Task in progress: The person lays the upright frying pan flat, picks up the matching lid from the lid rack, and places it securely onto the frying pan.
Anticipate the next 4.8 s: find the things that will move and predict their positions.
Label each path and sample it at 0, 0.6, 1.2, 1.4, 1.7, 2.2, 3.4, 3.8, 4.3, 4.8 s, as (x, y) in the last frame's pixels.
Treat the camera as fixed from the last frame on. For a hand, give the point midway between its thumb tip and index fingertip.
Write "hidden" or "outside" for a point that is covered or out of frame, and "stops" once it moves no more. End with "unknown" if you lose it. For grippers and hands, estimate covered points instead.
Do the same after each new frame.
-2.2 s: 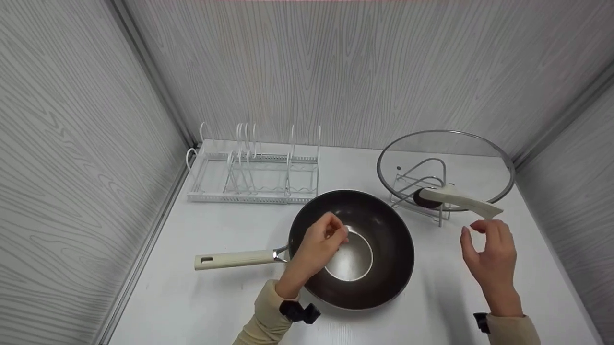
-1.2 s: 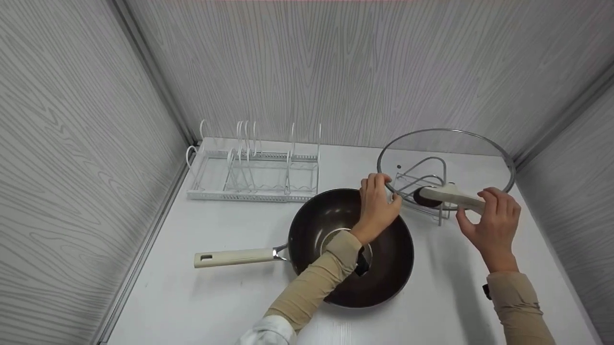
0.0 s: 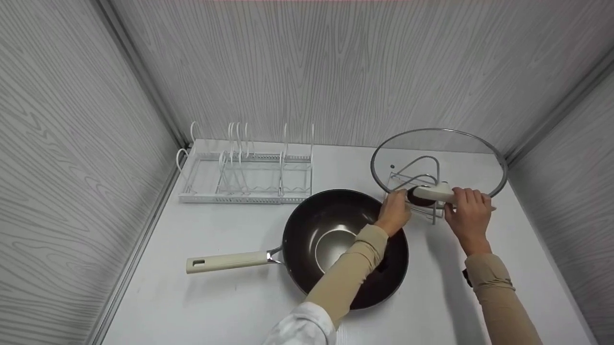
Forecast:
glass pan lid with cream handle: (439, 171) (439, 170) (448, 161) (456, 156) (468, 151) (492, 144) (512, 151) (511, 158) (507, 166) (497, 169)
left hand: (402, 195) (405, 195) (406, 194) (405, 193) (409, 192) (419, 191) (416, 225) (401, 234) (355, 242) (305, 244)
right hand: (449, 189) (448, 186) (457, 179) (464, 175) (475, 173) (490, 172) (509, 188) (504, 195) (503, 206) (497, 210)

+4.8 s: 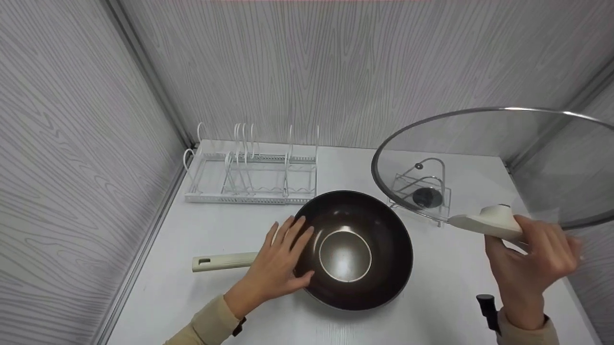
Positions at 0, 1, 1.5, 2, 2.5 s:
glass pan lid with cream handle: (502, 172) (477, 195) (450, 200) (432, 202) hidden
left hand: (309, 244) (254, 248) (244, 248) (241, 254) unknown
right hand: (502, 213) (477, 237) (456, 242) (444, 242) unknown

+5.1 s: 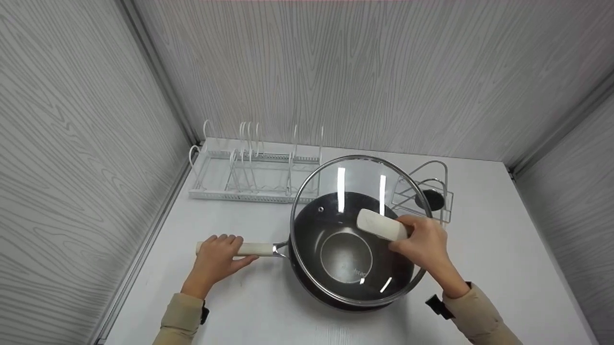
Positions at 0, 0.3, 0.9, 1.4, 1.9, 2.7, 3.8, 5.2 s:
glass pan lid with cream handle: (361, 230) (358, 235) (355, 241) (352, 247) (351, 250) (350, 252) (349, 253) hidden
right hand: (389, 230) (385, 230) (380, 235) (376, 241) (373, 243) (372, 248) (371, 248) unknown

